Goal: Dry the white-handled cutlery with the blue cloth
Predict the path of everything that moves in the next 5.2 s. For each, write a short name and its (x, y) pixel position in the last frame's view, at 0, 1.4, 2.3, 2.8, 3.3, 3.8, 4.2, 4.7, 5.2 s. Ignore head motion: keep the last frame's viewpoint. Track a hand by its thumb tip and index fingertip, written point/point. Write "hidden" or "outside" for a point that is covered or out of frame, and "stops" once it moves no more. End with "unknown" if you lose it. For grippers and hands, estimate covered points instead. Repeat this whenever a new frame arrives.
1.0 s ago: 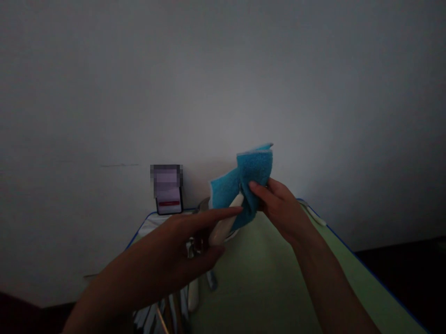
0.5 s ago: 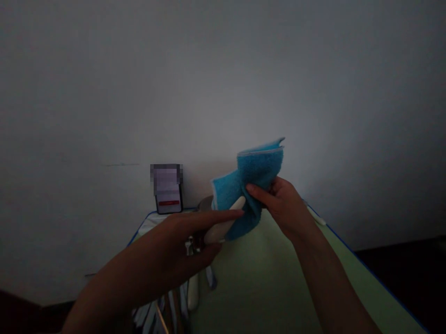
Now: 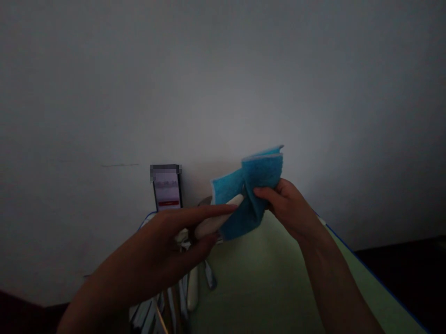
white-handled fork: (231, 204) (219, 208) (218, 209) (220, 209) (222, 209) (218, 213) stops
blue cloth: (249, 193) (245, 207) (246, 212) (249, 215) (249, 215) (247, 223) stops
left hand: (217, 235)/(235, 209) (222, 217)/(212, 222) (220, 219)/(211, 222) (219, 219)/(213, 223) (223, 219)/(216, 225) (217, 222)/(215, 223) (218, 223)/(215, 224) (215, 222)/(214, 224) (219, 228)/(214, 223)
right hand: (251, 188)/(249, 191) (239, 208)/(233, 202) (244, 206)/(232, 203) (244, 203)/(237, 205) (243, 198)/(242, 202) (243, 208)/(239, 212) (240, 206)/(243, 214) (245, 210)/(237, 213) (244, 208)/(240, 215)

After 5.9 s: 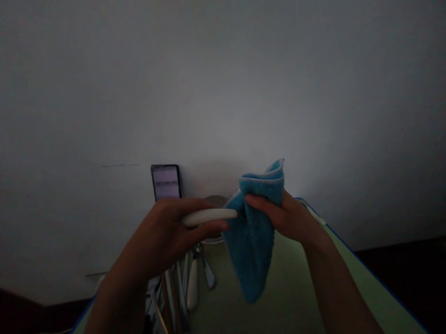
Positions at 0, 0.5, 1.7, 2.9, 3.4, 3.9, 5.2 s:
white-handled fork: (224, 213) (225, 213) (207, 199) (229, 209) (211, 192) (208, 183) (198, 177)
blue cloth: (254, 224) (251, 220) (265, 184) (259, 197) (266, 180) (240, 229) (263, 240)
left hand: (226, 226)/(221, 226) (225, 225)/(225, 217) (195, 197)/(186, 235) (223, 221)/(222, 232) (204, 202)/(202, 220) (208, 193)/(203, 216) (208, 193)/(212, 185)
right hand: (246, 198)/(246, 208) (242, 204)/(251, 212) (280, 169)/(251, 182) (254, 185)/(250, 188) (275, 168)/(258, 162) (249, 203)/(245, 183) (247, 234)/(240, 186)

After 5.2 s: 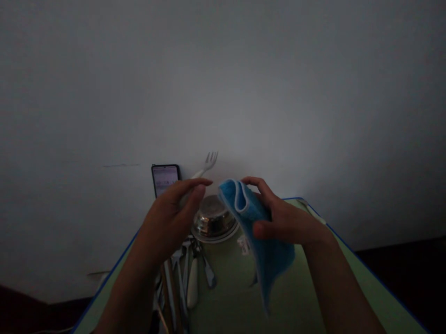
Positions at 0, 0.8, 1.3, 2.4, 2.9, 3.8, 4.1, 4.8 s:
white-handled fork: (197, 175) (203, 184) (206, 185) (211, 188) (213, 189) (211, 190) (203, 186) (218, 199)
blue cloth: (261, 238) (245, 232) (237, 212) (226, 228) (230, 226) (229, 237) (256, 223) (251, 196)
left hand: (207, 190)/(211, 183) (216, 197)/(210, 204) (217, 197)/(210, 206) (222, 202)/(212, 215) (217, 199)/(216, 212) (222, 209)/(215, 212) (213, 194)/(211, 202) (216, 208)/(223, 191)
right hand: (244, 231)/(239, 184) (246, 203)/(242, 190) (246, 203)/(243, 183) (238, 207)/(238, 198) (245, 201)/(242, 199) (238, 234)/(239, 215) (252, 194)/(255, 201) (255, 180)/(252, 184)

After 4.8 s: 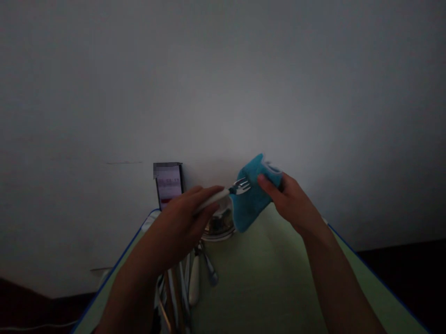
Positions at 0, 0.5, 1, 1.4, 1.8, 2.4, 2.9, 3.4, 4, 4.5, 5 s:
white-handled fork: (221, 196) (221, 197) (227, 202) (226, 206) (225, 207) (227, 208) stops
blue cloth: (254, 193) (249, 204) (251, 206) (250, 210) (251, 211) (250, 215) stops
left hand: (219, 204)/(226, 189) (221, 206)/(230, 189) (230, 212)/(229, 197) (230, 213)/(228, 210) (231, 213)/(231, 212) (232, 214)/(231, 216) (231, 215)/(229, 217) stops
right hand: (258, 177)/(255, 182) (248, 193)/(254, 178) (250, 189)/(249, 194) (251, 198)/(248, 197) (238, 204)/(243, 194) (242, 204)/(244, 198) stops

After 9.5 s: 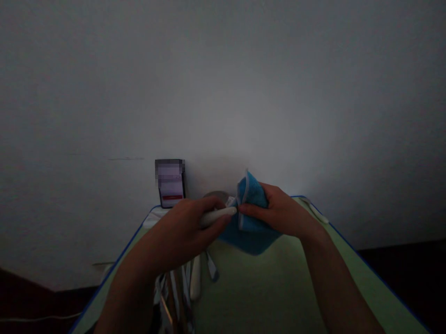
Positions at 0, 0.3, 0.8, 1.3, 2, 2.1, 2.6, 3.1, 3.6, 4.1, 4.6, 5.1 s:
right hand: (240, 208)/(243, 202) (240, 208)/(243, 203) (240, 208)/(243, 204) (240, 208)/(242, 205) (242, 208)/(243, 207) (242, 208)/(243, 207) (242, 208)/(243, 208) (242, 208)/(242, 207) (241, 209)/(241, 207) (241, 208)/(242, 207) (242, 208)/(242, 209) (242, 213)/(243, 218)

